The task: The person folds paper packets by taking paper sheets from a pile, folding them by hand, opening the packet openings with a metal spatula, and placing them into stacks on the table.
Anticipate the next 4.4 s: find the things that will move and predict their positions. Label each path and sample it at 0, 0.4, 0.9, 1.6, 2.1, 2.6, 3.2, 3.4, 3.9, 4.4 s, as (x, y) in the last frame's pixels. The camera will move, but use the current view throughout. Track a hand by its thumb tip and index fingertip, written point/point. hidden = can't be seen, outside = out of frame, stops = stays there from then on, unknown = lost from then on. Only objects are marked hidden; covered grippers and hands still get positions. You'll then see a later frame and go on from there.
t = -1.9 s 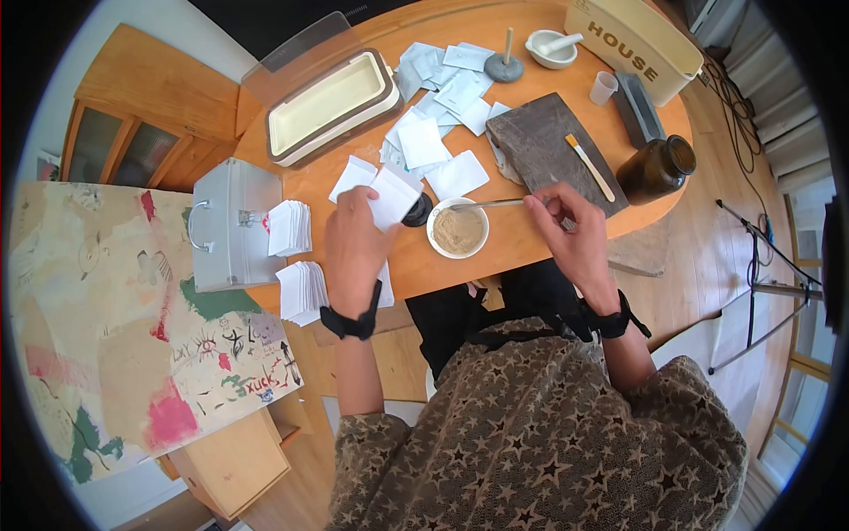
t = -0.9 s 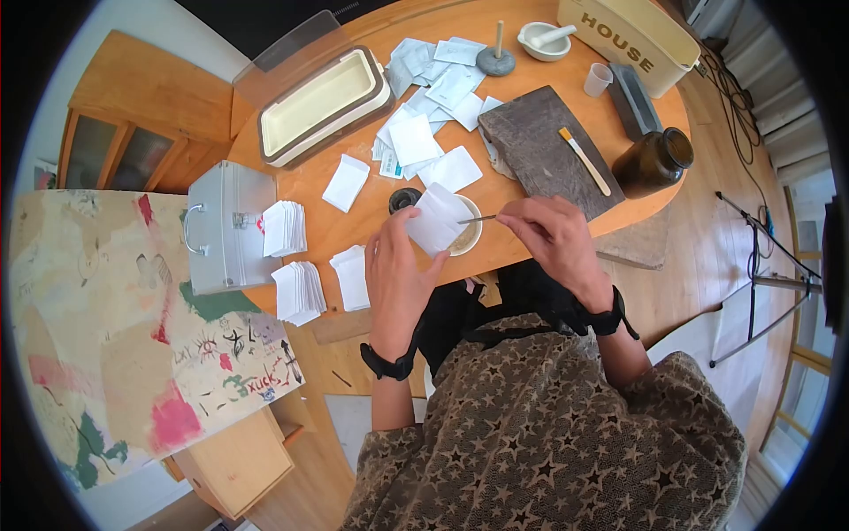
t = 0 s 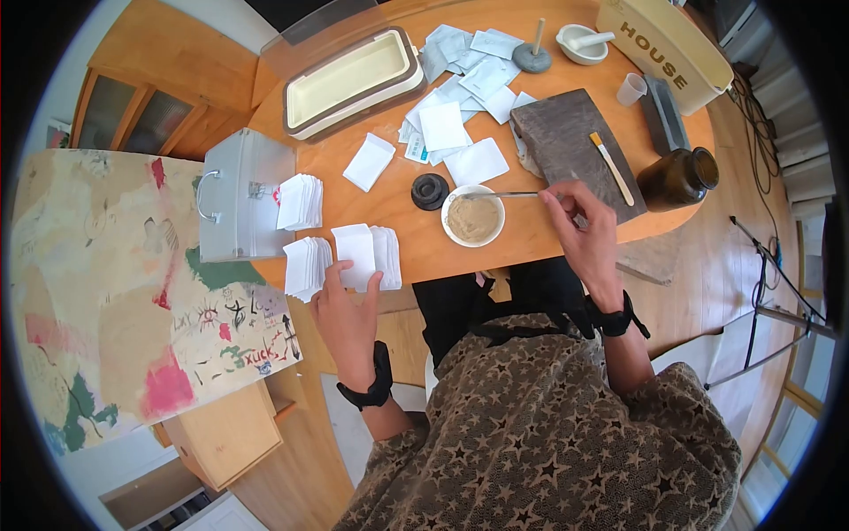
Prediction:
white paper packet: (369, 162) (369, 162) (369, 162) (369, 162) (372, 156) (373, 157) (374, 166) (400, 191) (439, 227) (452, 227)
left hand: (376, 278)/(346, 269) (391, 279)/(361, 272) (391, 281)/(361, 274) (384, 262)/(357, 252) (374, 177)/(355, 164) (375, 181)/(359, 167) (377, 193)/(360, 172) (400, 221)/(382, 194) (431, 258)/(418, 226) (444, 259)/(430, 226)
right hand: (544, 196)/(549, 195) (541, 201)/(548, 202) (530, 208)/(539, 209) (528, 205)/(536, 207) (538, 207)/(545, 209) stops

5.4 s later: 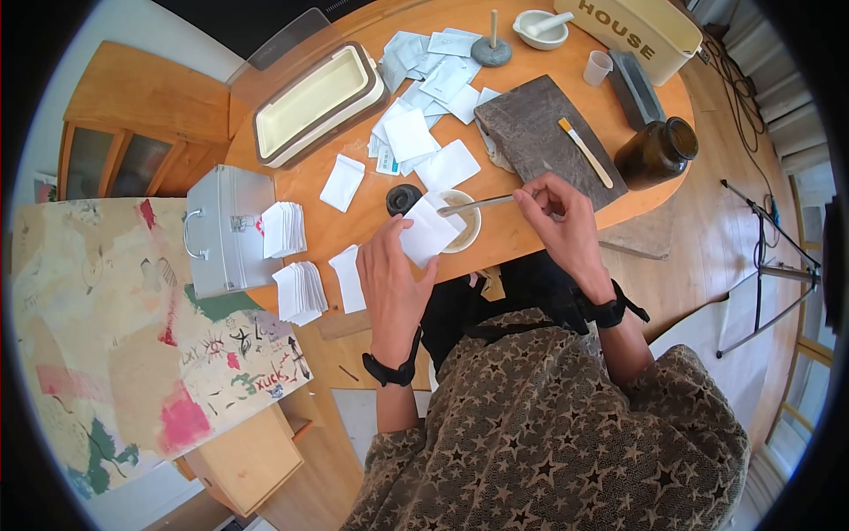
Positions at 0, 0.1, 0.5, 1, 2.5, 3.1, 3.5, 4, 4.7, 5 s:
metal spatula: (484, 202) (485, 201) (479, 205) (478, 202) (465, 214) (467, 215) (471, 214) (477, 210) stops
white paper packet: (430, 230) (431, 229) (435, 217) (432, 209) (367, 276) (365, 277) (356, 274) stops
left hand: (430, 260)/(405, 224) (431, 258)/(406, 220) (436, 244)/(410, 195) (434, 241)/(405, 191) (377, 298)/(365, 292) (379, 297)/(363, 293) (389, 293)/(356, 289) (378, 291)/(354, 292) (341, 274)/(329, 274) (321, 246)/(305, 240)
right hand: (518, 196)/(527, 202) (520, 195)/(528, 200) (504, 206)/(512, 203) (508, 207)/(514, 204) (495, 213)/(502, 209) (498, 213)/(505, 208) (503, 211)/(510, 207) stops

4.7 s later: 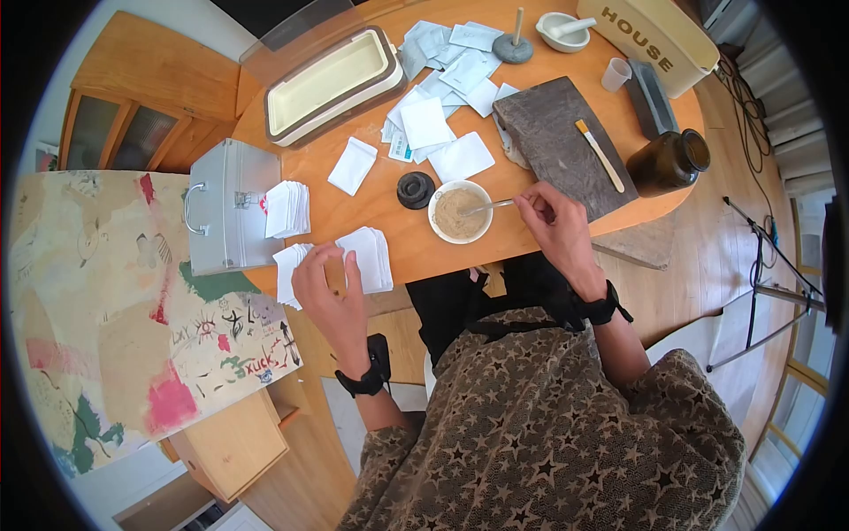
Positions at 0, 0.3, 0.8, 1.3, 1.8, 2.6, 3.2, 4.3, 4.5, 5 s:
metal spatula: (495, 204) (496, 204) (499, 205) (505, 201) (505, 202) (508, 200) (504, 190) stops
white paper packet: (352, 166) (352, 166) (352, 165) (355, 163) (357, 163) (356, 162) (403, 181) (451, 204) (446, 205) (440, 208)
left hand: (349, 256)/(337, 256) (331, 227)/(315, 218) (350, 187)/(334, 171) (360, 187)/(346, 177) (362, 184)/(343, 167) (360, 183)/(338, 164) (408, 209)/(381, 170) (456, 231)/(432, 184) (452, 232)/(427, 187) (444, 235)/(422, 190)
right hand: (519, 203)/(527, 203) (519, 201)/(528, 203) (520, 201)/(529, 203) (529, 199)/(536, 199) (530, 199)/(538, 200) (533, 199)/(542, 201) (540, 191)/(549, 195) stops

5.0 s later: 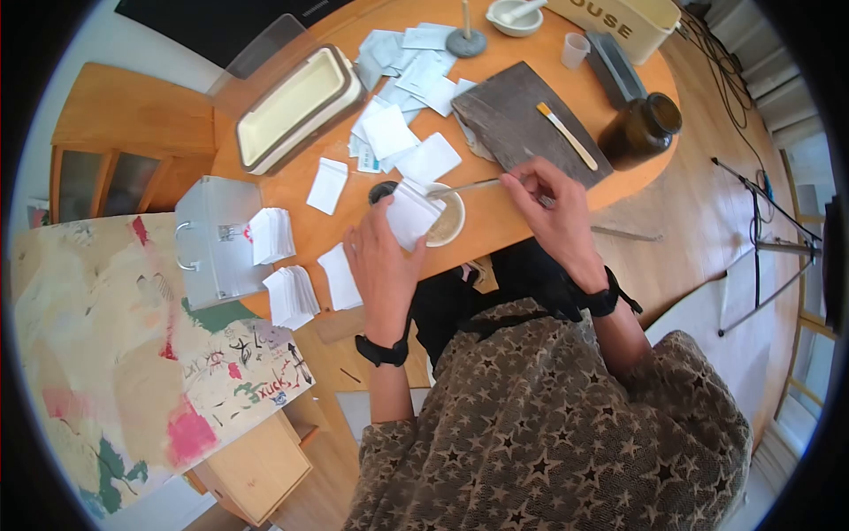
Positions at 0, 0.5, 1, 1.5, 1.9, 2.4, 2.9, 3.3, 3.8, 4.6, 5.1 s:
white paper packet: (413, 214) (434, 214) (373, 232) (317, 280) (344, 280) stops
white paper packet: (326, 186) (326, 186) (326, 186) (326, 186) (326, 186) (326, 186) (328, 179) (326, 181) (324, 182) (397, 207) (415, 211)
left hand: (417, 240)/(386, 200) (426, 241)/(397, 198) (388, 250)/(349, 217) (342, 290)/(311, 280) (337, 271)/(312, 271) (326, 203)/(303, 192) (336, 197)/(315, 184) (334, 200)/(312, 182) (332, 199)/(308, 179) (392, 231)/(378, 183) (413, 236)/(397, 184)

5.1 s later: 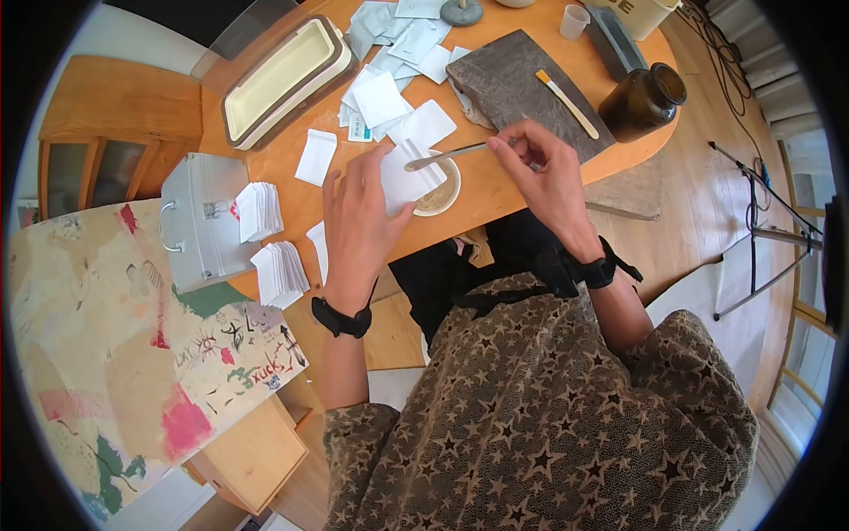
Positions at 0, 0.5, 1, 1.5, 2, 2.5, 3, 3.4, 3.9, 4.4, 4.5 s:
white paper packet: (409, 177) (403, 173) (399, 168) (403, 165) (408, 153) (374, 162) (311, 250) (327, 251) stops
left hand: (406, 203)/(389, 147) (399, 203)/(382, 146) (395, 199)/(376, 144) (400, 195)/(379, 142) (406, 186)/(386, 132) (385, 190)/(348, 137) (333, 260)/(300, 253) (359, 269)/(336, 272) (357, 271)/(333, 267) (314, 228)/(287, 221) (310, 208)/(286, 201)
right hand: (493, 145)/(502, 148) (498, 142)/(508, 146) (500, 144)/(509, 149) (499, 144)/(506, 150) (481, 159)/(486, 152) (501, 143)/(503, 138) (480, 151)/(486, 147) (483, 153)/(491, 152) stops

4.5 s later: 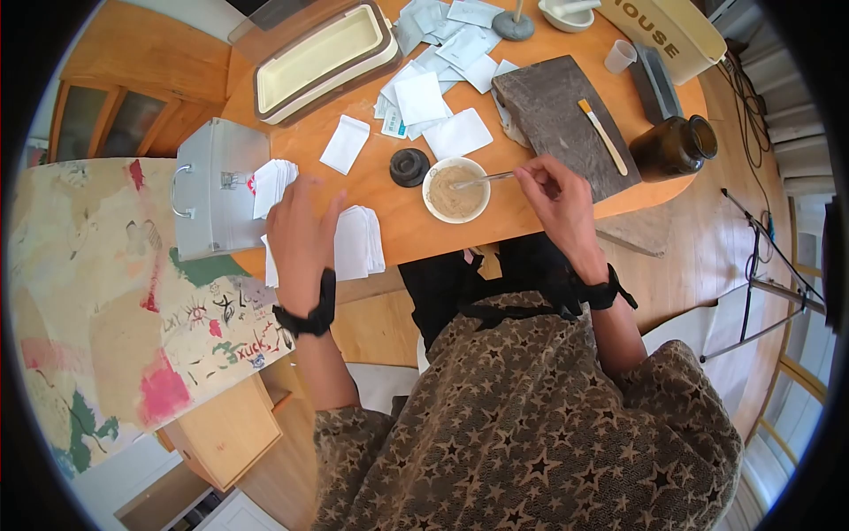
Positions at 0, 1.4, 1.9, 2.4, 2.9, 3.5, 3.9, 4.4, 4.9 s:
metal spatula: (491, 178) (509, 171) (504, 162) (506, 162) (505, 163) (500, 173) (503, 170) (504, 162) (492, 176)
white paper packet: (345, 143) (349, 134) (419, 170) (437, 176) (435, 175) (443, 160) (446, 158) (343, 205) (349, 241)
left hand: (339, 195)/(315, 184) (349, 166)/(327, 137) (404, 205)/(393, 155) (418, 211)/(410, 157) (418, 210)/(410, 157) (436, 195)/(422, 138) (438, 194)/(422, 138) (364, 235)/(324, 198) (374, 271)/(342, 261)
right hand: (518, 173)/(528, 177) (541, 172)/(550, 176) (542, 163)/(548, 166) (543, 163)/(550, 166) (543, 165)/(548, 169) (523, 178)/(531, 178) (525, 184)/(531, 182) (544, 169)/(548, 166) (518, 177)/(527, 179)

